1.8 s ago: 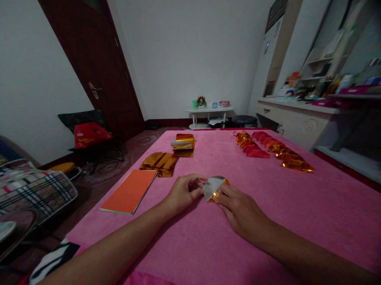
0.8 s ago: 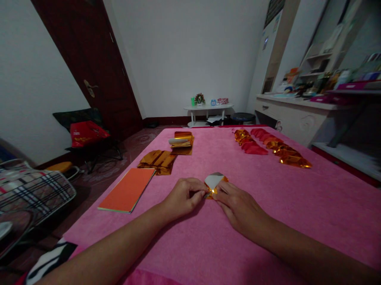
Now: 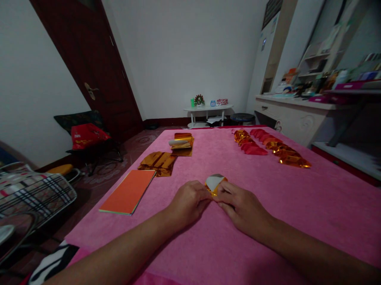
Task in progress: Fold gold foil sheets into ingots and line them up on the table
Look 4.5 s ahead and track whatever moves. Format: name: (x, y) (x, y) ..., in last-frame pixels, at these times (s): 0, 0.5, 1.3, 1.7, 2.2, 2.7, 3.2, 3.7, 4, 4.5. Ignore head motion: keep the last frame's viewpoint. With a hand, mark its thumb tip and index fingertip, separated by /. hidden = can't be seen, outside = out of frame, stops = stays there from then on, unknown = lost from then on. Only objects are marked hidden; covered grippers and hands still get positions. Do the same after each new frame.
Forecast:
gold foil sheet folded into an ingot: (215, 186) (221, 188) (219, 188) (219, 188) (218, 183) (218, 181) (216, 182) (211, 161) (211, 163) (213, 171)
left hand: (211, 200)/(216, 201) (208, 191)/(210, 195) (211, 197)/(214, 194) (210, 193)/(216, 193) (212, 189)/(214, 191) (210, 181)/(208, 182) (210, 187)/(207, 181) (208, 159)/(210, 168) (208, 160)/(207, 165) (214, 165)/(211, 169)
right hand: (223, 200)/(216, 204) (232, 179)/(224, 182) (230, 188)/(230, 192) (233, 191)/(230, 195) (230, 188)/(230, 192) (226, 179)/(229, 185) (225, 186)/(228, 184) (215, 164)/(216, 163) (216, 162)/(216, 164) (213, 165)/(214, 170)

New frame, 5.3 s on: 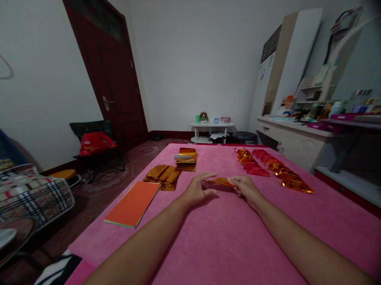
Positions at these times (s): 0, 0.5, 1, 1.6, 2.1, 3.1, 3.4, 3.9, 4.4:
gold foil sheet folded into an ingot: (223, 182) (216, 184) (218, 181) (214, 181) (215, 181) (215, 183) (217, 184) stops
left hand: (218, 191)/(218, 176) (211, 179)/(211, 180) (218, 183)/(215, 188) (214, 178)/(213, 178) (213, 176)/(215, 180) (208, 184)/(210, 184) (208, 184)/(206, 187) (211, 180)/(207, 188) (212, 178)/(211, 188)
right hand: (227, 178)/(231, 186) (218, 184)/(219, 186) (221, 180)/(222, 182) (221, 180)/(220, 182) (222, 179)/(220, 184) (225, 184)/(220, 184) (225, 183)/(224, 186) (222, 181)/(223, 185) (224, 178)/(224, 186)

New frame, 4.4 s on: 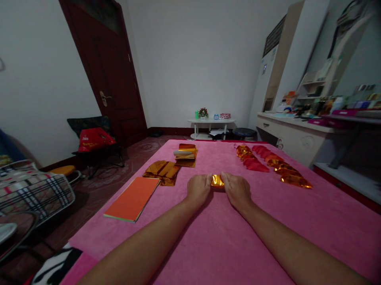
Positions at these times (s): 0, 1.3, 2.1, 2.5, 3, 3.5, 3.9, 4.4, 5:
gold foil sheet folded into an ingot: (217, 181) (228, 172) (296, 182) (300, 184) (301, 182) (296, 183) (299, 181) (291, 178) (292, 178)
left hand: (212, 174)/(210, 183) (203, 166)/(208, 186) (212, 172)/(214, 191) (213, 173)/(215, 191) (219, 182)/(212, 194) stops
right hand: (224, 174)/(223, 182) (232, 167)/(235, 179) (311, 183)/(306, 181) (316, 187)/(311, 182) (252, 186)/(239, 180) (306, 186)/(291, 173) (310, 187)/(302, 178) (299, 182)/(291, 176) (297, 177)/(289, 168)

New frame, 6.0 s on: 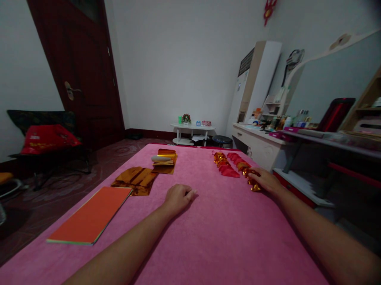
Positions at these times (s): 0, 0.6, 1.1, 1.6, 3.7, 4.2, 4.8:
left hand: (196, 191)/(190, 201) (195, 191)/(189, 201) (196, 191)/(189, 201) (197, 192)/(190, 201) (142, 173)/(141, 173) (137, 168)/(137, 173) (139, 167)/(140, 173)

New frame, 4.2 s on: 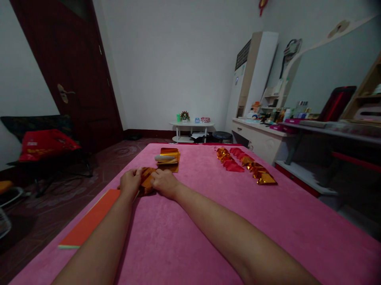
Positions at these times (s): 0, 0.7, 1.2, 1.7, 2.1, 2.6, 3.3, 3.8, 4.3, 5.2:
gold foil sheet with white back: (148, 181) (160, 176) (202, 174) (191, 172) (193, 178) (196, 168) (194, 180) (197, 182) stops
left hand: (142, 169)/(142, 174) (143, 168)/(145, 173) (188, 179)/(191, 169) (183, 175)/(186, 178) (186, 182)/(192, 176) (191, 178)/(191, 173) (188, 175)/(187, 178) (189, 176)/(190, 178) (189, 177)/(189, 179) (186, 176)/(185, 179)
right hand: (154, 184)/(153, 184) (175, 177)/(174, 181) (208, 178)/(210, 170) (206, 182)/(207, 167) (204, 178)/(202, 176) (205, 178)/(202, 174) (204, 177)/(203, 180) (206, 175)/(205, 178) (207, 176)/(208, 171) (208, 174)/(206, 174)

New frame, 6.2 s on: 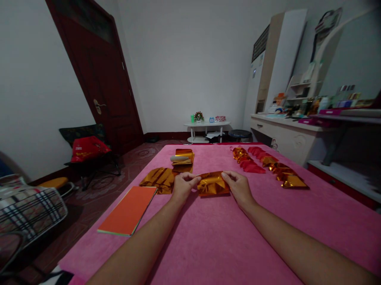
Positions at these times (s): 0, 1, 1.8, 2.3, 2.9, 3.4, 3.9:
left hand: (201, 177)/(199, 180) (198, 185)/(201, 181) (209, 192)/(204, 187) (202, 190)/(205, 186) (238, 180)/(230, 171) (208, 186)/(206, 176) unknown
right hand: (221, 173)/(220, 174) (221, 183)/(220, 186) (216, 181)/(212, 177) (196, 181)/(203, 172) (219, 195)/(213, 182) (217, 193)/(216, 181) (184, 179)/(195, 170)

